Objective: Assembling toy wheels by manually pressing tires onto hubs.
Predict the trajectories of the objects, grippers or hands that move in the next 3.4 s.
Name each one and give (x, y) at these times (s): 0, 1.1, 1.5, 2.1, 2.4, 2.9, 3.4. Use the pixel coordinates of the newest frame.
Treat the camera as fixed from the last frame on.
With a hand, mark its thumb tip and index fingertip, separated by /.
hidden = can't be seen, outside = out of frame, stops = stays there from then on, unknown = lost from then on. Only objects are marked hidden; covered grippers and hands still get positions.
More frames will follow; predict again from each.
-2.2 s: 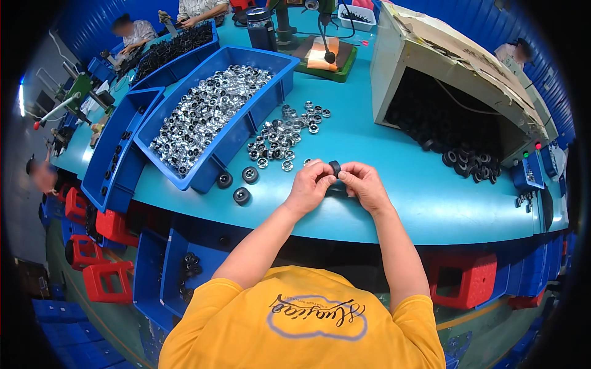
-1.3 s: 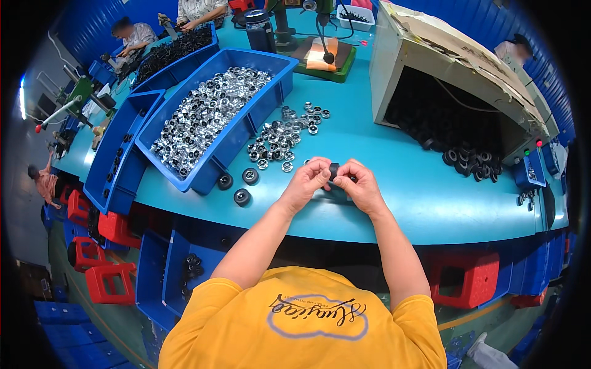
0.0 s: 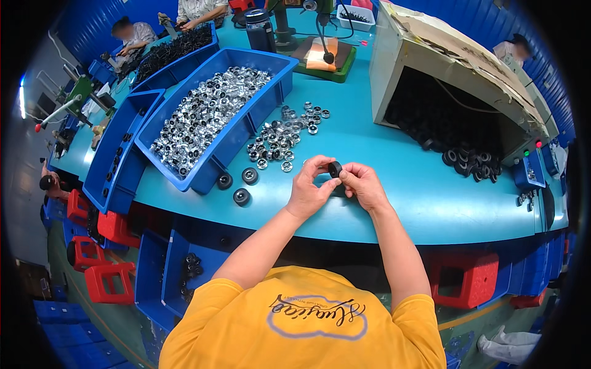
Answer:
black rubber tire: (335, 169) (333, 169) (334, 168) (302, 152) (316, 156) (323, 161) (323, 162)
chrome wheel hub: (307, 163) (307, 163) (307, 163) (324, 161) (332, 160) (329, 165) (331, 167)
left hand: (337, 182)/(329, 161) (332, 176)/(329, 178) (331, 176)/(330, 176) (295, 152)/(301, 153) (308, 156)/(313, 157) (318, 161)/(321, 152) (325, 166)/(328, 156)
right hand: (339, 172)/(339, 175) (334, 177)/(336, 177) (336, 174)/(335, 175) (310, 172)/(312, 159) (331, 167)/(332, 152) (332, 171)/(333, 155) (331, 174)/(333, 158)

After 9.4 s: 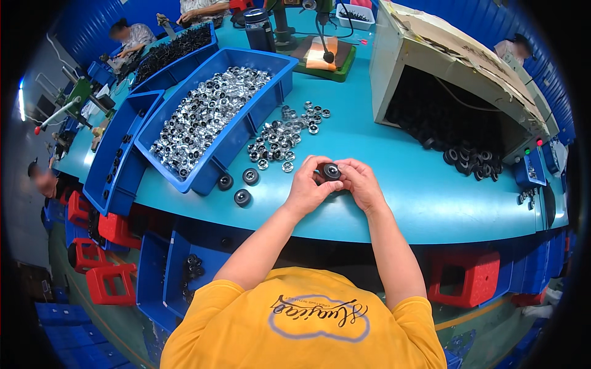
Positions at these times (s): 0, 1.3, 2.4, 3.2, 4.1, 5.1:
black rubber tire: (331, 172) (330, 170) (246, 165) (246, 169) hidden hidden
chrome wheel hub: (332, 172) hidden (245, 164) hidden hidden hidden
left hand: (338, 183)/(333, 163) (337, 180)/(329, 159) (255, 171)/(238, 158) (263, 184)/(244, 166) (210, 250)/(202, 241) (346, 180)/(345, 178)
right hand: (341, 166)/(334, 164) (338, 166)/(330, 167) (333, 171)/(332, 169) (334, 174)/(333, 171) (332, 176)/(331, 173) (421, 147)/(426, 140)

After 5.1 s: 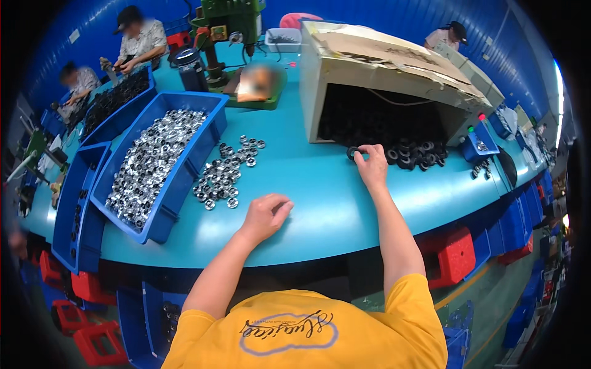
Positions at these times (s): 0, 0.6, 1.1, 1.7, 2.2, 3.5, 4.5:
black rubber tire: (355, 153) (267, 181) stops
left hand: (288, 204)/(287, 203) (265, 187)/(268, 184) (272, 193)/(274, 193) (266, 190)/(268, 190) (267, 191)/(267, 191) (262, 187)/(264, 191) (270, 192)/(270, 190)
right hand: (358, 156)/(362, 148) (273, 179)/(272, 177) (275, 184)/(274, 186) (269, 188)/(273, 191) (268, 189)/(270, 192) (267, 195)/(271, 194) (271, 186)/(270, 188)

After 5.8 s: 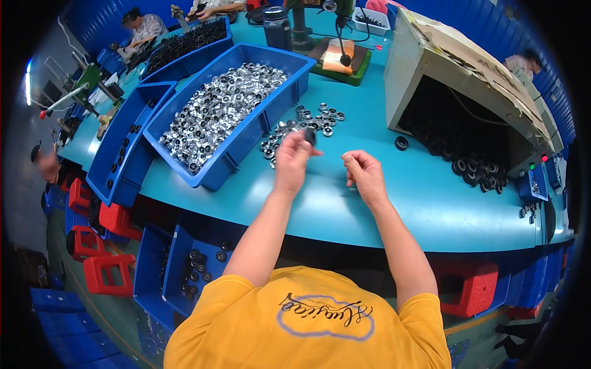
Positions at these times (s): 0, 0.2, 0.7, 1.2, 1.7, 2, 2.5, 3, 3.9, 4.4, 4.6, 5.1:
black rubber tire: (309, 137) (272, 138) (314, 155) (329, 167) (330, 167) (329, 166) (325, 166) (325, 167) (324, 162) (341, 154) (337, 152) (340, 157)
chrome wheel hub: (299, 167) (299, 167) (329, 167) (335, 169) (334, 170) (332, 170) (324, 169) hidden hidden hidden hidden hidden
left hand: (308, 142)/(310, 139) (263, 140)/(269, 136) (307, 156)/(311, 149) (323, 168)/(329, 156) (323, 167)/(333, 157) (324, 166)/(333, 157) (326, 169)/(331, 160) (325, 169)/(330, 162) (316, 162)/(323, 155) (340, 158)/(345, 147) (338, 156)/(343, 147) (336, 154)/(343, 149)
right hand: (339, 162)/(340, 163) (316, 178)/(318, 170) (326, 174)/(330, 163) (334, 177)/(339, 162) (334, 177)/(339, 165) (334, 177)/(338, 166) (326, 180)/(331, 164) (322, 182)/(325, 168) (319, 163)/(322, 159) (342, 152)/(346, 151) (342, 153)/(344, 152) (341, 158)/(347, 158)

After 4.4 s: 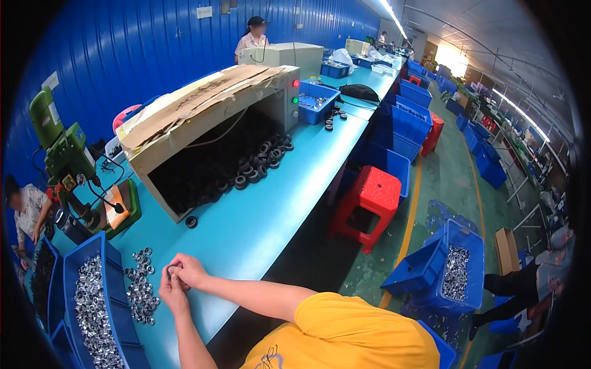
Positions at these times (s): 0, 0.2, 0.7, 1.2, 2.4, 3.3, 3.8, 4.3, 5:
left hand: (173, 274)/(169, 264) (171, 274)/(169, 265) (170, 274)/(170, 266) (182, 277)/(168, 263) (177, 299)/(162, 289) (185, 275)/(171, 263) (186, 276)/(171, 265) (183, 276)/(168, 268) (169, 275)/(169, 267)
right hand: (171, 269)/(173, 265) (170, 270)/(172, 268) (172, 274)/(175, 269) (170, 274)/(176, 270) (176, 287)/(172, 280) (177, 264)/(175, 266) (178, 263)/(178, 270) (178, 264)/(179, 271) (176, 261)/(173, 264)

